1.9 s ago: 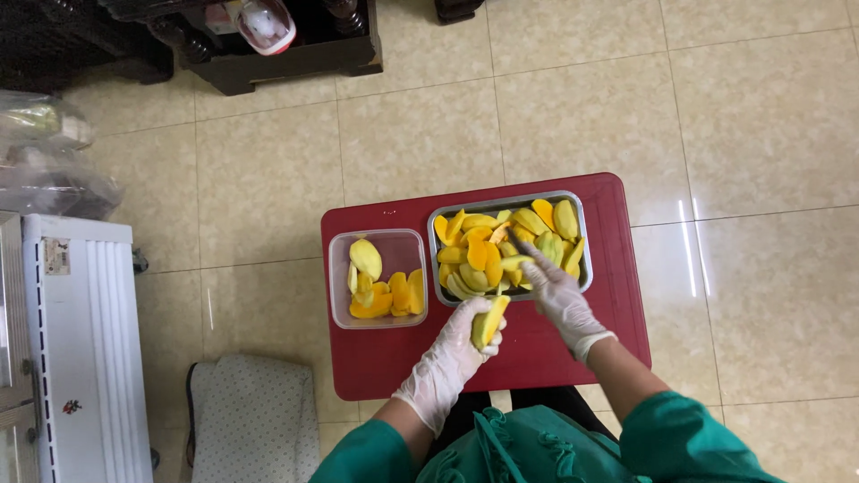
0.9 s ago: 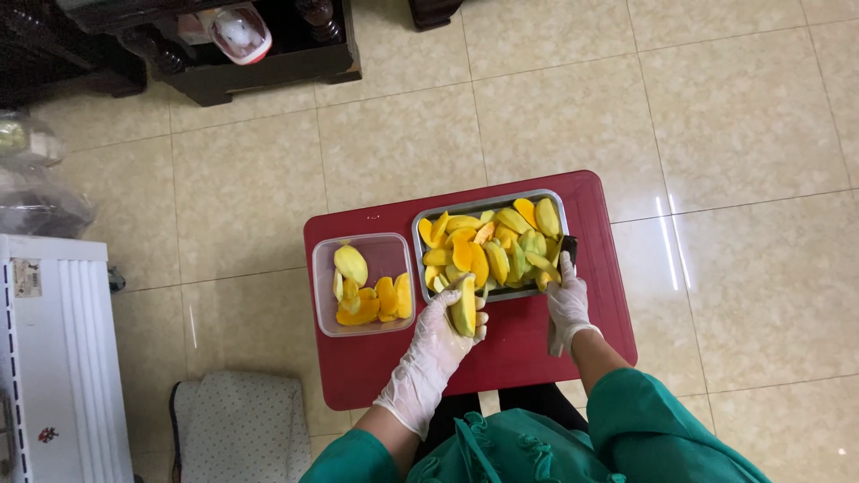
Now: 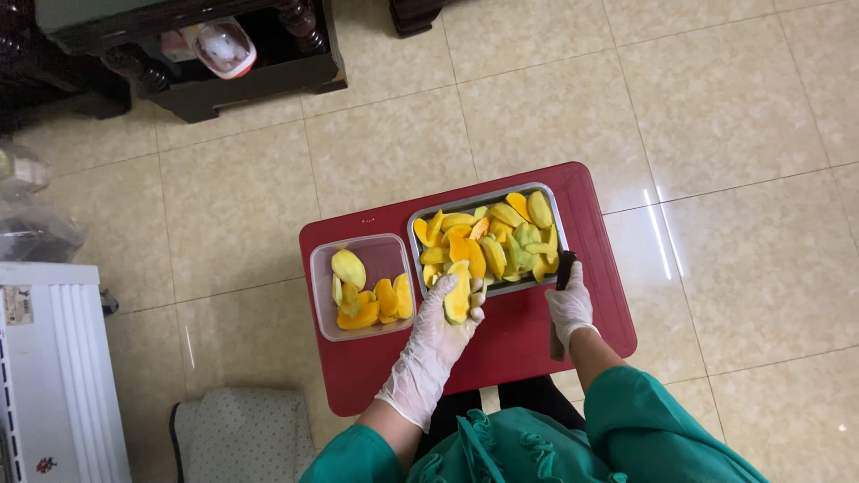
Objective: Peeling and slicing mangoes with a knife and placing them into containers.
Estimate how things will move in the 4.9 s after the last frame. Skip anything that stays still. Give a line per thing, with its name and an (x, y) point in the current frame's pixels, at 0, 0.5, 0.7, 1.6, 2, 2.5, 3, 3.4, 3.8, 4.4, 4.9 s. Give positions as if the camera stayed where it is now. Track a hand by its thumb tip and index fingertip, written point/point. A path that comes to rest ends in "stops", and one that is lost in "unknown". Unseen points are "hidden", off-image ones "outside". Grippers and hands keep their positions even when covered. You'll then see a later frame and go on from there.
long dark knife: (561, 303) (577, 319) (571, 308) (476, 300) (472, 300) (469, 292) (464, 309) (478, 293) (482, 293) (485, 284) (487, 277)
narrow peeled mango piece: (458, 293) (465, 272) (466, 263) (449, 250) (447, 247) (451, 242) (457, 255) (460, 265) (467, 270) (467, 262) (465, 272)
left hand: (458, 274)/(462, 268) (456, 252)/(460, 234) (458, 248)/(462, 227) (436, 206)/(444, 220) (430, 203)/(440, 212) (429, 203)/(453, 211) (452, 201)/(446, 205) (442, 209)/(455, 218) (434, 215)/(467, 204) (499, 287)/(465, 209) (490, 286)/(486, 241)
right hand: (547, 292)/(574, 261) (568, 288)/(582, 264) (558, 277)/(563, 246) (449, 316)/(445, 231) (457, 305)/(455, 227) (460, 319)/(462, 240) (460, 319)/(458, 246) (470, 309)/(470, 242) (457, 298)/(459, 234) (459, 298)/(463, 236) (448, 287)/(454, 227)

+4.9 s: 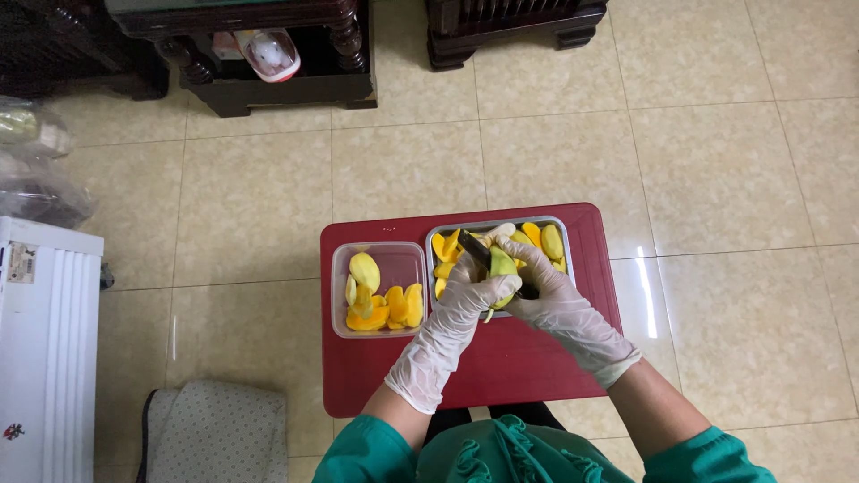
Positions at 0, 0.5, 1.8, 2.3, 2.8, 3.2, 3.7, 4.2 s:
long dark knife: (518, 283) (515, 276) (510, 332) (464, 261) (460, 261) (505, 299) (475, 338) (475, 326)
narrow peeled mango piece: (501, 275) (492, 279) (470, 304) (395, 323) (395, 318) (406, 278) (435, 264) (434, 262)
greenish mango slice: hidden hidden (477, 335) (452, 283) (446, 283) (452, 296) (452, 296) hidden
left hand: (525, 288)/(521, 250) (509, 276)/(497, 263) (496, 304)/(477, 289) (394, 313)/(391, 303) (379, 305)/(387, 291) (390, 252)/(392, 233) (407, 234)/(423, 216) (411, 226)/(430, 210)
right hand: (481, 288)/(493, 236) (500, 302)/(506, 226) (477, 312)/(480, 285) (449, 271)/(454, 242) (444, 271)/(444, 237) (485, 271)/(484, 237) (466, 356)/(466, 273) (472, 356)/(468, 279)

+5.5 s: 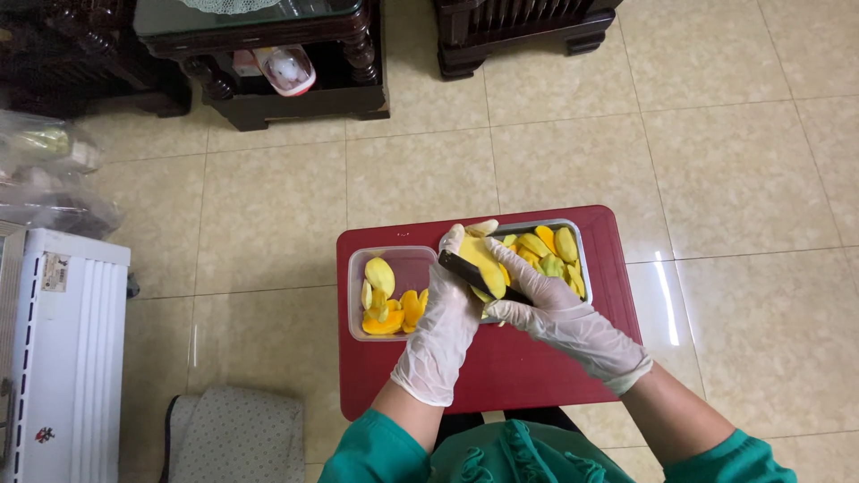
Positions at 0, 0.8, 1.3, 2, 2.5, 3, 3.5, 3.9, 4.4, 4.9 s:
long dark knife: (505, 290) (504, 292) (515, 273) (517, 277) (520, 272) (517, 284) (544, 267) (588, 290) (628, 347) (621, 348)
narrow peeled mango piece: (478, 264) (475, 283) (491, 276) (495, 286) (491, 286) (490, 299) (483, 300) (463, 287) (500, 284) (499, 287)
thin yellow mango slice: hidden hidden hidden hidden hidden hidden (490, 290) (468, 279) (509, 281) (506, 282)
left hand: (456, 226)/(490, 221) (484, 235)/(506, 247) (482, 269)/(496, 255) (485, 286)/(495, 273) (473, 288)/(483, 281) (493, 305)/(496, 292) (477, 309)/(482, 282) (478, 294)/(461, 274) (504, 286)/(498, 267) (494, 286)/(489, 270)
right hand: (502, 323)/(490, 261) (500, 306)/(481, 265) (486, 295)/(498, 229) (498, 303)/(501, 241) (494, 296)/(498, 248) (508, 313)/(504, 262) (528, 291)/(531, 231) (572, 296)/(580, 271) (611, 342)/(609, 324) (604, 343)/(601, 324)

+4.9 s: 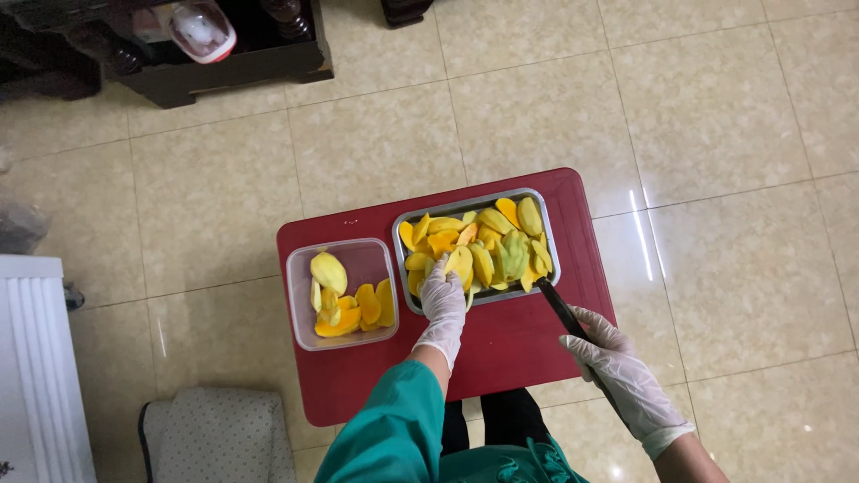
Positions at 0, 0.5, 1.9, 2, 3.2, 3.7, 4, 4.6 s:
long dark knife: (581, 342) (540, 336) (537, 359) (546, 364) (518, 320) (501, 304) (515, 310) (491, 318)
narrow peeled mango piece: (459, 267) (417, 280) (380, 286) stops
plump peeled yellow mango: (327, 272) (327, 272) (339, 261) (341, 258) (367, 284) (451, 307) (434, 253) (430, 248)
left hand: (451, 271)/(445, 252) (415, 292)/(411, 274) (355, 258)/(322, 258) (356, 257)/(323, 254) (383, 299)/(356, 267) (454, 314)/(396, 225) (403, 225)/(428, 217) (396, 215)/(417, 202)
right hand: (562, 339)/(560, 316) (516, 331)/(514, 288) (509, 357)/(507, 312) (517, 353)/(514, 309) (488, 287)/(475, 298) (478, 268)/(466, 283) (479, 274)/(474, 221) (454, 360)/(440, 252)

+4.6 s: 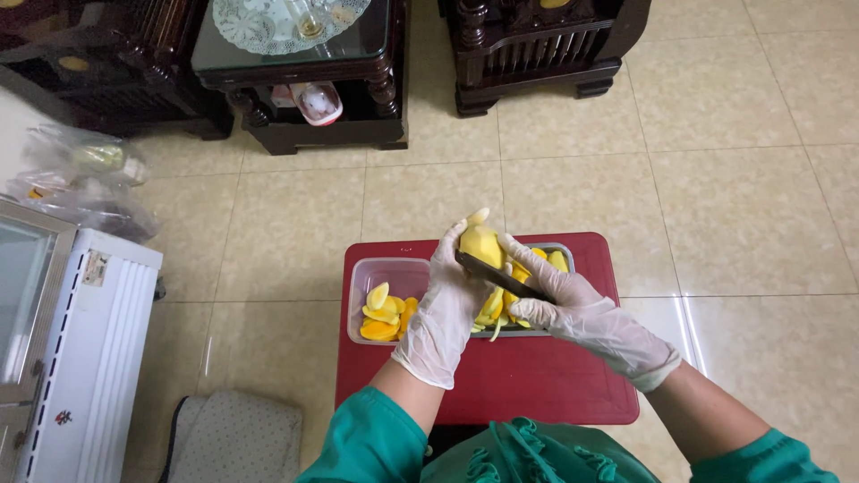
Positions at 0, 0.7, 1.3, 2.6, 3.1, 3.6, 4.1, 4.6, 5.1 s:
long dark knife: (521, 288) (522, 290) (506, 287) (512, 282) (518, 277) (514, 275) (505, 271) (513, 299) (557, 296)
plump peeled yellow mango: (481, 251) (480, 248) (481, 256) (481, 267) (488, 272) (486, 280) (481, 295) (472, 278) (453, 287)
broad pale mango slice: hidden hidden hidden hidden hidden hidden hidden (481, 277) (527, 278)
left hand: (461, 222)/(477, 217) (465, 217)/(481, 211) (457, 224)/(473, 214) (469, 215)/(490, 207) (498, 266)/(494, 241) (493, 279)/(495, 254) (493, 290)/(499, 268) (485, 273)/(471, 241) (436, 267)/(447, 256)
right hand: (491, 313)/(491, 239) (506, 321)/(501, 247) (496, 307)/(487, 239) (517, 310)/(500, 241) (499, 303)/(508, 219) (500, 293)/(485, 224) (511, 292)/(494, 257) (478, 286)/(488, 251) (528, 287)/(530, 255)

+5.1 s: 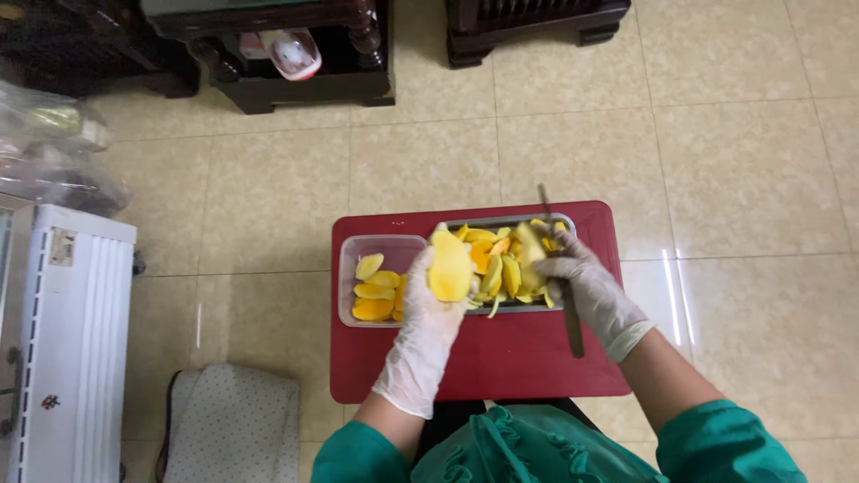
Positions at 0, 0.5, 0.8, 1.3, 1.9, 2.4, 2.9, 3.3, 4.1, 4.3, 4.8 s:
long dark knife: (562, 275) (552, 275) (536, 244) (492, 223) (487, 217) (526, 225) (484, 300) (501, 288) (499, 271) (506, 265) (532, 273)
plump peeled yellow mango: (450, 267) (408, 276) (390, 295) (383, 304) (385, 299) (407, 268) (431, 216) (447, 210) (479, 230) (488, 233) (500, 250)
broad pale mango slice: (530, 255) (533, 266) (519, 248) (483, 233) (476, 228) (492, 233) (492, 233) (492, 233) hidden hidden hidden
left hand: (430, 247)/(442, 233) (387, 260)/(393, 253) (371, 281)/(379, 274) (362, 289)/(370, 288) (364, 283)/(376, 278) (386, 252)/(389, 233) (406, 188)/(415, 158) (421, 175)/(431, 148) (467, 192)/(455, 171) (466, 194)/(471, 178) (497, 202)/(509, 194)
right hand: (531, 267)/(534, 230) (524, 273)/(533, 243) (514, 262)/(522, 224) (498, 237)/(469, 218) (466, 224)/(473, 213) (509, 202)/(517, 178) (482, 328)/(479, 249) (498, 318)/(502, 239) (485, 294)/(502, 215) (492, 291)/(512, 208) (504, 294)/(518, 210)

